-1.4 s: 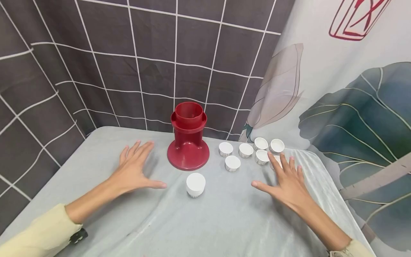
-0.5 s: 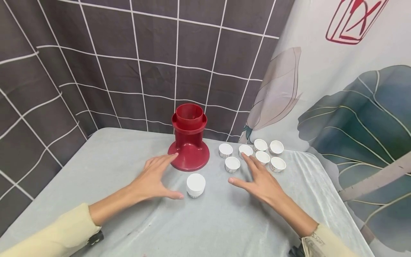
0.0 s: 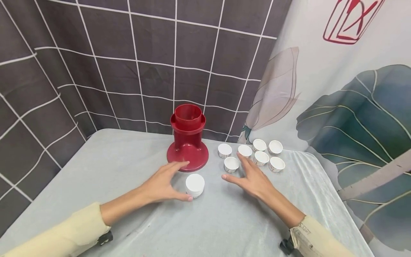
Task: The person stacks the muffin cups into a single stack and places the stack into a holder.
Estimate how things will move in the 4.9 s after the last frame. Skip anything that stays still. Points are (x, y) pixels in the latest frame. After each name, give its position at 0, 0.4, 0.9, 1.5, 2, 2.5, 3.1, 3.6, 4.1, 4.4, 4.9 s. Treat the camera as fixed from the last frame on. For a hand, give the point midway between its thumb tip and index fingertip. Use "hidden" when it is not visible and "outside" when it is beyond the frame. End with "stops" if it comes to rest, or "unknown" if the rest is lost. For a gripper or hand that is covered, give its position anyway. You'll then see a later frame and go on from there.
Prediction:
white paper muffin cup: (231, 165) (231, 165) (231, 164) (231, 164) (230, 164) (225, 165) (219, 166) (212, 167) (205, 169) (201, 172) (197, 178)
left hand: (192, 180) (198, 185) (199, 187) (199, 185) (199, 185) (198, 186) (199, 186) (199, 186) (198, 187) stops
right hand: (235, 162) (233, 161) (232, 161) (233, 163) (231, 163) (226, 164) (219, 165) (211, 167) (205, 169) (200, 173) (196, 179)

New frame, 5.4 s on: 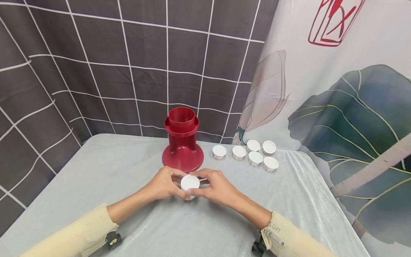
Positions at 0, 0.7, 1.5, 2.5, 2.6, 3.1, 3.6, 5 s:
right hand: (189, 184) (190, 187) (191, 188) (195, 184) (197, 183) (207, 178) (218, 175) (237, 170)

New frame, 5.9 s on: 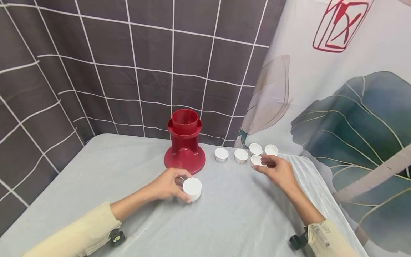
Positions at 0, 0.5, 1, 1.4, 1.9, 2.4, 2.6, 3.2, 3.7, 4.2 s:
white paper muffin cup: (272, 168) (272, 168) (272, 168) (271, 168) (270, 168) (271, 167) (272, 167) (273, 163) (268, 159) (259, 161)
right hand: (261, 162) (271, 159) (275, 163) (272, 165) (271, 166) (273, 166) (274, 164) (275, 160) (268, 156) (259, 158)

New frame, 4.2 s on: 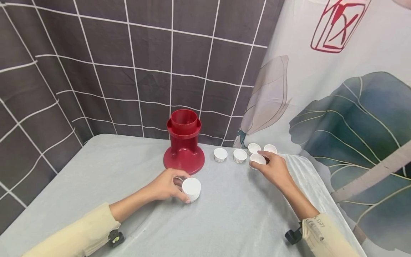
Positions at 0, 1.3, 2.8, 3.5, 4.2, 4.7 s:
white paper muffin cup: (258, 161) (234, 166) (215, 169) (205, 171) (195, 177) (193, 182)
right hand: (258, 158) (233, 163) (214, 166) (202, 169) (191, 176) (188, 181)

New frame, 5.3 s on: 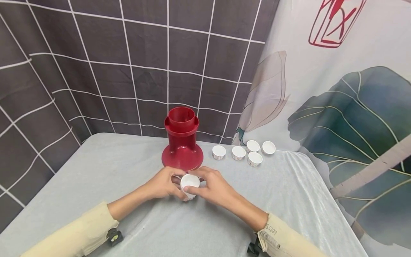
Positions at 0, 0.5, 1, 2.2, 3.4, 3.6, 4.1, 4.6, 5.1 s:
right hand: (187, 182) (187, 184) (187, 185) (192, 186) (213, 177) (217, 174) (230, 165) (241, 158) (249, 155)

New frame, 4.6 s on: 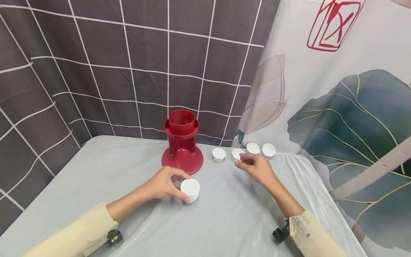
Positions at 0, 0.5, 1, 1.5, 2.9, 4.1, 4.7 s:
white paper muffin cup: (255, 161) (255, 161) (255, 161) (255, 161) (256, 162) (248, 160) (239, 160)
right hand: (240, 160) (249, 157) (257, 155) (257, 162) (257, 162) (247, 159) (238, 160)

